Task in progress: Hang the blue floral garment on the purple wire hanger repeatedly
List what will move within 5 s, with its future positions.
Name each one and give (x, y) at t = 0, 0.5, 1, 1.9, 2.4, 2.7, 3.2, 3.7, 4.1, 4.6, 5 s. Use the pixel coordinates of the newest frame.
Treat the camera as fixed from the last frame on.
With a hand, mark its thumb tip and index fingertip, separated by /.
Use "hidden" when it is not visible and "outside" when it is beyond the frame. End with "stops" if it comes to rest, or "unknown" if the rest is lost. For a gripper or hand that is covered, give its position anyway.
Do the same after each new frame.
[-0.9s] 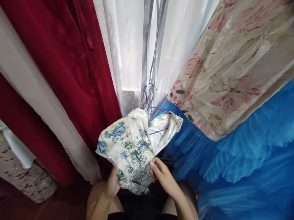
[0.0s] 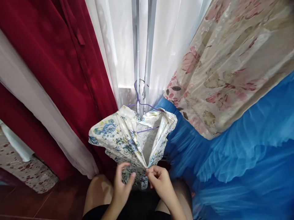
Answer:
blue floral garment: (134, 144) (132, 141) (127, 142) (133, 137) (153, 167) (152, 183) (166, 161) (141, 151) (135, 144) (135, 138) (137, 138)
purple wire hanger: (140, 110) (140, 110) (140, 110) (140, 110) (140, 110) (140, 110) (140, 110) (140, 110) (140, 110) (140, 110) (125, 99)
left hand: (131, 170)/(127, 164) (137, 171)/(136, 174) (131, 157)/(133, 156) unknown
right hand: (145, 168)/(148, 179) (138, 146)/(139, 156) (135, 121)/(134, 127) (129, 149)/(132, 155) (151, 169)/(152, 159) (158, 166)/(156, 168) (188, 136)/(187, 135) (153, 112)/(153, 111) (154, 112)/(153, 111) (160, 115)/(159, 117) (171, 105)/(170, 112)

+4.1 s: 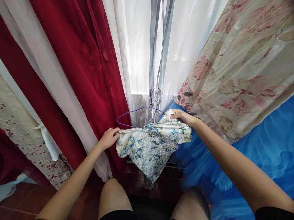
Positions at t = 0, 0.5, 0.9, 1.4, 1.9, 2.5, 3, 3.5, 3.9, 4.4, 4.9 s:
blue floral garment: (152, 147) (152, 141) (156, 141) (118, 173) (160, 144) (151, 148) (149, 150) (160, 144) (155, 147) (158, 149) (160, 142)
purple wire hanger: (149, 112) (149, 112) (147, 105) (119, 130) (180, 106) (164, 115) stops
left hand: (121, 134)/(121, 134) (127, 111)/(123, 112) (136, 111)/(133, 114) (135, 113)/(142, 132) (129, 128)/(139, 131) (138, 155)/(136, 151) (131, 165)/(125, 160) (161, 170)/(161, 175) (157, 168)/(160, 168) (162, 117)/(163, 120) (125, 135)/(126, 137)
right hand: (170, 117)/(168, 116) (175, 119)/(174, 122) (188, 110)/(187, 117) (163, 147)/(159, 137) (208, 128)/(205, 132) (200, 141)/(207, 138) (156, 160)/(156, 169) (164, 160)/(163, 167) (165, 118)/(162, 122) (164, 130)/(166, 137) (167, 151)/(165, 154)

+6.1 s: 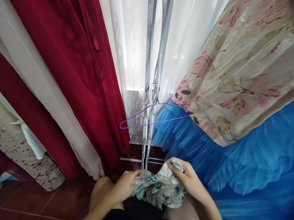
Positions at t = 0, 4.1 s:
blue floral garment: (161, 186) (140, 152)
right hand: (168, 164)/(172, 173) (151, 176)/(149, 176)

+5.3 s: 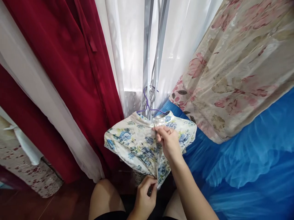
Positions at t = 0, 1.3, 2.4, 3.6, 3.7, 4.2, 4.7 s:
blue floral garment: (147, 147) (152, 148) (157, 156) (150, 145) (152, 145) (108, 178) (149, 145)
purple wire hanger: (149, 111) (149, 111) (149, 111) (148, 99) (144, 97) (113, 137) (154, 104)
right hand: (157, 127)/(156, 133) (155, 157)/(155, 160) (166, 116)/(166, 115) (186, 106)/(184, 111) (184, 104)/(179, 110) (159, 141)/(159, 144) (192, 122)/(188, 125)

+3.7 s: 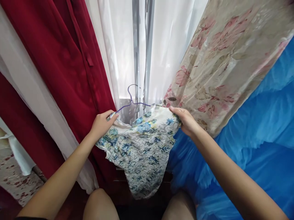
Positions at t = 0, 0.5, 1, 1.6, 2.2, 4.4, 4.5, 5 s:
blue floral garment: (142, 148) (99, 180) (141, 149) (136, 158) (142, 160) (151, 161) (156, 163) (168, 200)
purple wire hanger: (132, 106) (101, 138) (140, 111) (141, 124) stops
left hand: (118, 115)/(116, 118) (135, 123)/(135, 138) (119, 153)/(124, 151) (130, 181)/(131, 171) (128, 184)/(114, 177) (120, 152)/(122, 155) (127, 156)/(130, 161) (167, 199)/(171, 178)
right hand: (168, 110)/(166, 116) (148, 144)/(149, 148) (178, 126)/(175, 129) (137, 174)/(140, 184) (149, 175)/(149, 186) (153, 165)/(151, 168) (152, 173)/(154, 163) (174, 183)/(169, 184)

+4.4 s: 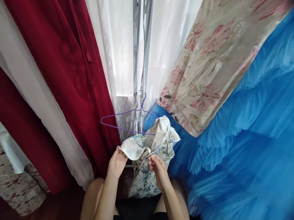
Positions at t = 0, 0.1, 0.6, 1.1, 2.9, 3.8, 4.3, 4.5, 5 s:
blue floral garment: (149, 153) (154, 153) (166, 183) (163, 184) (143, 151) hidden hidden hidden (132, 150)
left hand: (119, 146)/(121, 149) (127, 148)/(129, 153) (164, 182)/(167, 165) (145, 178)/(137, 174) (110, 121)/(110, 126) unknown
right hand: (151, 156)/(149, 159) (150, 162)/(152, 154) (171, 168)/(166, 170) (191, 187)/(191, 182) (168, 128)/(164, 132) (184, 177)/(155, 186) unknown

